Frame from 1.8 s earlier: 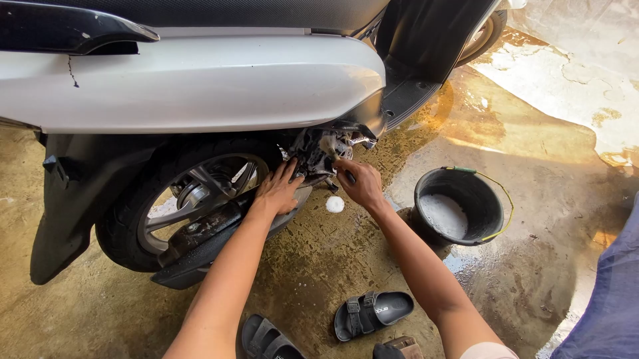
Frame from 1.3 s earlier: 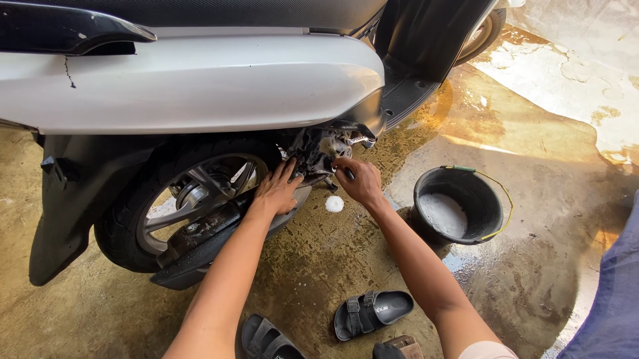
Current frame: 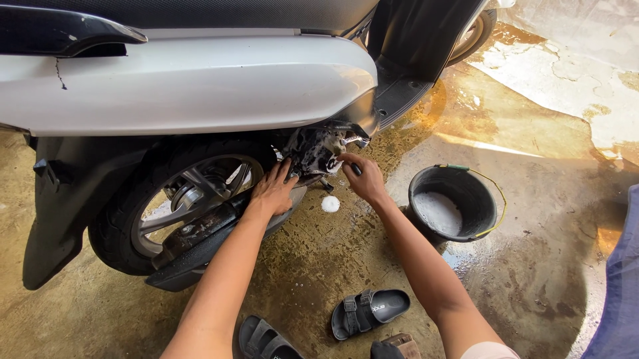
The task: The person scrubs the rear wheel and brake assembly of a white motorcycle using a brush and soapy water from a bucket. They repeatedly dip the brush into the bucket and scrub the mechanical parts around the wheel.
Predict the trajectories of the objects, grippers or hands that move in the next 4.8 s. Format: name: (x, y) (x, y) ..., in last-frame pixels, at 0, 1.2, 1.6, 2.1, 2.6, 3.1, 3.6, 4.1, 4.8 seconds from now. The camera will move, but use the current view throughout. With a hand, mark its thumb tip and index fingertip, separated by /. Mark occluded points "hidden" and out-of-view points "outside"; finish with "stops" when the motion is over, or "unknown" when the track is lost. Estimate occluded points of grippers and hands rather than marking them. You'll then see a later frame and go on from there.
small black-handled cleaning brush: (344, 157) (346, 156) (339, 161) (335, 164) (330, 170) (327, 176) (325, 178) (323, 177) (326, 168)
right hand: (344, 165)/(337, 158) (348, 165)/(340, 158) (341, 167)/(335, 164) (337, 174)/(333, 169) (332, 181)/(327, 174) (330, 187)/(322, 181) (328, 186)/(318, 183) (327, 188)/(318, 183) (327, 180)/(321, 173)

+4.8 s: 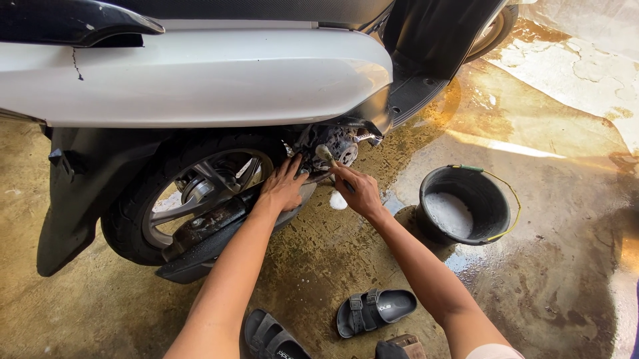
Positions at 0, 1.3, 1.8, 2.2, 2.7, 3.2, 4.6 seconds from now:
small black-handled cleaning brush: (334, 167) (345, 155) (344, 153) (341, 156) (337, 160) (339, 159) (347, 154)
right hand: (336, 178)/(330, 171) (348, 167)/(338, 161) (345, 166)/(338, 159) (341, 167)/(336, 161) (340, 172)/(333, 167) (339, 170)/(334, 165) (347, 164)/(340, 154)

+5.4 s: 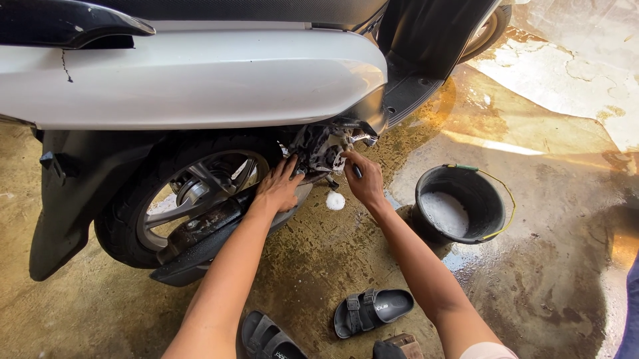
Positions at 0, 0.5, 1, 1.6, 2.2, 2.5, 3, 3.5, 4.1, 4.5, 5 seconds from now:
small black-handled cleaning brush: (349, 156) (351, 154) (351, 159) (351, 158) (347, 161) (344, 162) (342, 159) (334, 168) (329, 174) (331, 167) (341, 173)
left hand: (294, 197)/(299, 176) (292, 197)/(298, 176) (293, 197)/(299, 176) (293, 196)/(299, 176) (293, 196)/(299, 175) (293, 197)/(298, 176) (292, 197)/(298, 177) (292, 197)/(298, 176) (294, 196)/(300, 176) (294, 197)/(300, 176) (299, 195)/(315, 176)
right hand: (347, 164)/(340, 155) (350, 164)/(342, 155) (349, 168)/(343, 161) (350, 168)/(343, 161) (348, 171)/(343, 167) (345, 173)/(341, 167) (342, 171)/(337, 165) (335, 180)/(331, 175) (330, 186)/(325, 185) (332, 180)/(326, 176) (338, 177)/(335, 172)

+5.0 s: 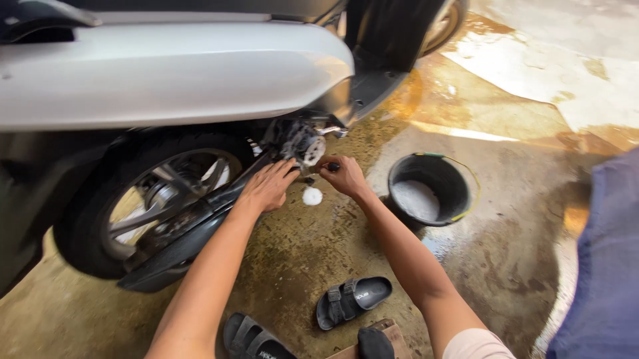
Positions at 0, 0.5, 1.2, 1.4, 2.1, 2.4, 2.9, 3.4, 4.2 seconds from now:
small black-handled cleaning brush: (321, 167) (386, 163) (403, 205) (404, 211) (404, 177) (383, 172) (345, 182) (307, 157) (306, 159)
left hand: (281, 191)/(296, 171) (301, 196)/(317, 176) (344, 214)/(356, 191) (350, 216)/(362, 194) (340, 217)/(352, 190) (329, 214)/(339, 184) (288, 204)/(300, 179) (269, 217)/(273, 185) (281, 220)/(279, 180)
right hand: (319, 171)/(315, 167) (387, 165)/(386, 162) (405, 202)/(402, 201) (406, 208)/(402, 207) (404, 176)/(403, 174) (383, 168)/(384, 168) (339, 182)/(340, 178) (302, 164)/(299, 157) (308, 165)/(303, 159)

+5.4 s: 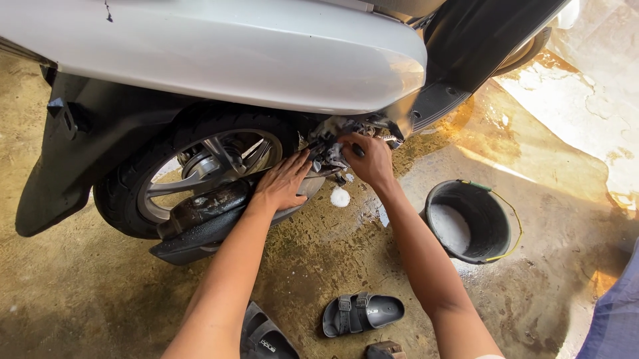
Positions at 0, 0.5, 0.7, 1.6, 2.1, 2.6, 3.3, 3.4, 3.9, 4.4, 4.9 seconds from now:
small black-handled cleaning brush: (345, 143) (345, 140) (345, 140) (346, 140) (329, 146) (325, 138) (338, 152) (346, 145) (359, 148) (359, 155) (355, 161)
right hand: (344, 148)/(340, 141) (345, 149)/(341, 143) (344, 149)/(341, 143) (346, 148)/(342, 142) (330, 157)/(326, 150) (325, 143)/(321, 138) (339, 162)/(335, 153) (344, 155)/(339, 147) (352, 151)/(349, 142) (356, 164)/(351, 155) (353, 171)/(349, 167)

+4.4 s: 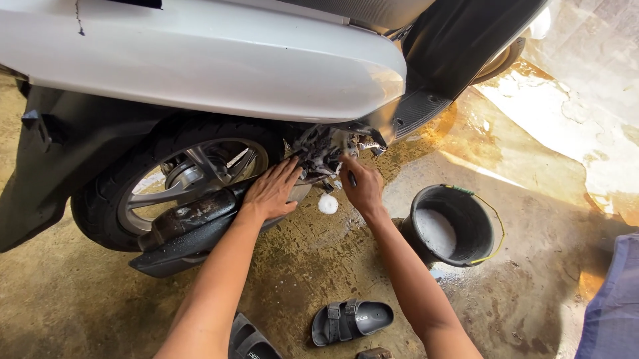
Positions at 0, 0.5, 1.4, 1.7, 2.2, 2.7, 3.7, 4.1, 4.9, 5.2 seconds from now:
small black-handled cleaning brush: (346, 160) (342, 165) (318, 179) (315, 180) (314, 179) (319, 183) (333, 172) (329, 175) (334, 171) (337, 167)
right hand: (343, 169)/(338, 160) (341, 175)/(336, 171) (320, 190)/(314, 188) (317, 191)/(313, 186) (315, 188)/(312, 185) (319, 190)/(316, 187) (334, 183)/(328, 181) (332, 187)/(327, 184) (336, 183)/(332, 177) (339, 178)/(335, 173)

